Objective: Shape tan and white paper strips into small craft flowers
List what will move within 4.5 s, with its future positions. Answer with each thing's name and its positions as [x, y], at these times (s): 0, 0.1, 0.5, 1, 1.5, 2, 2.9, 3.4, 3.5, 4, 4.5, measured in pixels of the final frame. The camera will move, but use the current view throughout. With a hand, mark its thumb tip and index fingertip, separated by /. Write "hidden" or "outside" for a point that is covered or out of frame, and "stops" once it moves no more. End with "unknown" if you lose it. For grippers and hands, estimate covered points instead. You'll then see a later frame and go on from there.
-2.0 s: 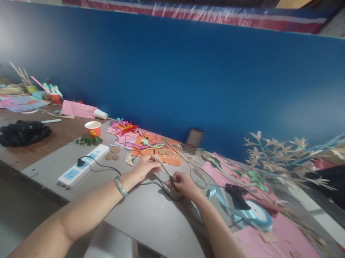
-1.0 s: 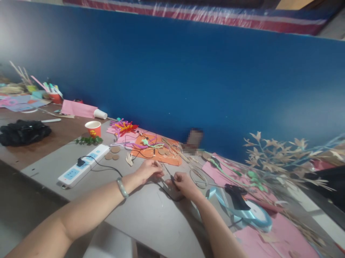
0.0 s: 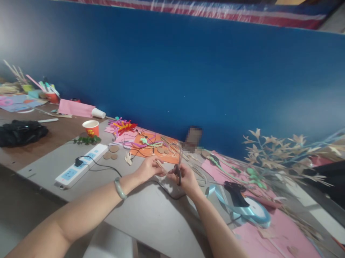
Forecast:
black-handled scissors: [179, 171] [178, 170] [180, 170] [173, 177] [173, 178] [174, 178] [172, 177] [172, 178] [172, 178] [173, 176] [182, 175]
tan paper strip: [161, 167] [162, 167] [164, 166] [161, 160] [160, 160] [160, 160] [161, 162] [161, 162] [160, 163] [153, 156] [155, 160]
left hand: [167, 170]/[162, 163] [168, 172]/[163, 165] [168, 169]/[164, 169] [161, 159]/[159, 159] [161, 160]/[159, 161] [162, 160]/[159, 161] [163, 166]/[163, 166] [164, 167]/[162, 167] [163, 167]/[162, 167] [154, 159]/[152, 159] unknown
right hand: [168, 174]/[174, 172] [167, 174]/[173, 172] [169, 171]/[175, 171] [167, 182]/[177, 180] [167, 183]/[177, 181] [168, 182]/[178, 181] [167, 182]/[178, 182] [166, 181]/[177, 182] [165, 181]/[177, 182] [166, 181]/[178, 180] [183, 166]/[186, 166]

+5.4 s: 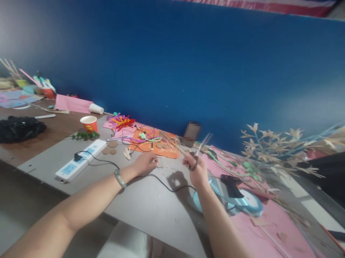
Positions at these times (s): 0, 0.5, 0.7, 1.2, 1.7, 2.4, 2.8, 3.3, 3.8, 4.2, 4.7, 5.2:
black-handled scissors: [196, 156] [179, 162] [178, 163] [181, 162] [176, 165] [175, 164] [173, 164] [175, 164] [186, 161] stops
tan paper strip: [157, 161] [156, 152] [158, 154] [158, 153] hidden hidden hidden hidden hidden hidden [128, 140] [116, 147]
left hand: [156, 163]/[157, 164] [159, 159]/[156, 157] [159, 159]/[157, 156] [159, 158]/[157, 157] [156, 159]/[158, 161] [157, 155]/[159, 158] [161, 153]/[163, 154] [163, 153]/[164, 154] [163, 151]/[163, 152] [164, 150]/[162, 151] [126, 147]/[123, 148] [117, 155]/[115, 161]
right hand: [184, 159]/[184, 161] [178, 162]/[180, 163] [178, 165]/[178, 164] [179, 162]/[180, 164] [176, 166]/[176, 167] [173, 166]/[176, 168] [172, 167]/[175, 169] [172, 166]/[177, 170] [181, 161]/[182, 162] stops

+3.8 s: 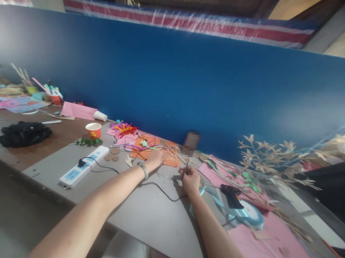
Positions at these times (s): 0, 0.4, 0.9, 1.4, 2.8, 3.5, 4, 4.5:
black-handled scissors: [185, 170] [186, 169] [186, 169] [185, 170] [186, 170] [197, 169] [182, 172] [169, 177]
tan paper strip: hidden hidden [131, 148] [119, 154] [129, 162] hidden hidden hidden
left hand: [163, 159]/[163, 160] [165, 158]/[162, 159] [128, 154]/[125, 155] [119, 162]/[117, 168] [125, 164]/[126, 167] [136, 160]/[134, 162] [176, 159]/[174, 161] unknown
right hand: [181, 170]/[182, 171] [182, 169]/[182, 171] [182, 169]/[183, 172] [181, 169]/[182, 171] [182, 168]/[183, 171] [190, 166]/[191, 168] [182, 172]/[182, 175] [175, 178]/[174, 178]

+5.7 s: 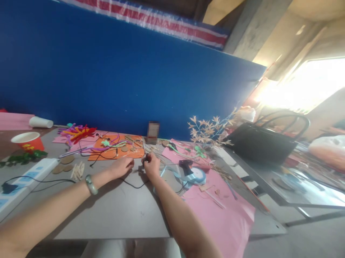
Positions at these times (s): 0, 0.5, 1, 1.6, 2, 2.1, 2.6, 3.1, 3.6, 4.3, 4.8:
black-handled scissors: [146, 158] [143, 158] [140, 160] [141, 158] [143, 158] [145, 156] [142, 154] [139, 159] [140, 162] [148, 149] [147, 146]
short tan paper strip: hidden hidden hidden hidden hidden hidden hidden hidden [81, 163] [126, 153] [115, 152]
left hand: [133, 166]/[133, 168] [134, 166]/[132, 171] [128, 168]/[127, 172] [125, 166]/[127, 169] [125, 163]/[124, 168] [126, 162]/[124, 167] [98, 146]/[96, 145] [85, 166]/[77, 172] [78, 164]/[74, 169] [126, 156]/[126, 160] [119, 156]/[119, 158]
right hand: [144, 158]/[145, 160] [142, 160]/[143, 161] [141, 162]/[141, 162] [142, 161]/[142, 162] [140, 158]/[143, 161] [142, 156]/[145, 160] [141, 158]/[146, 160] [141, 161]/[144, 161] [142, 164]/[146, 163] [153, 152]/[156, 151] [150, 152]/[153, 152]

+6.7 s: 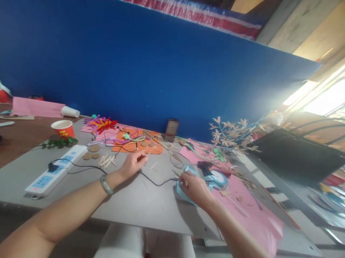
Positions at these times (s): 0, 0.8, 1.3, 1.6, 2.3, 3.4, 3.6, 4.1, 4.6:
black-handled scissors: [182, 179] [189, 185] stops
short tan paper strip: [146, 153] [152, 165] [154, 165] [153, 165] [151, 164] [152, 165] stops
left hand: [147, 159]/[147, 161] [153, 165]/[152, 168] [154, 164]/[152, 168] [153, 167]/[152, 168] [149, 163]/[149, 163] [154, 167]/[152, 169] stops
right hand: [186, 184]/[181, 183] [152, 162]/[153, 165] [157, 161]/[156, 166] [153, 163]/[154, 167] [153, 163]/[153, 166] [152, 164]/[153, 169] [153, 164]/[153, 168] stops

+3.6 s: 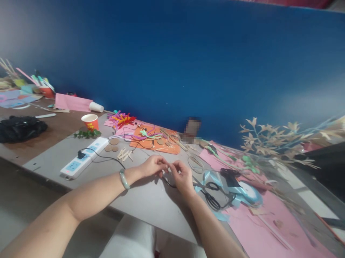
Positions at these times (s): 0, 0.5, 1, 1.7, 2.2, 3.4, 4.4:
right hand: [170, 164]/[170, 169] [170, 164]/[170, 168] [172, 163]/[172, 169] [170, 163]/[171, 169] [169, 164]/[170, 169] [261, 176]/[256, 174] outside

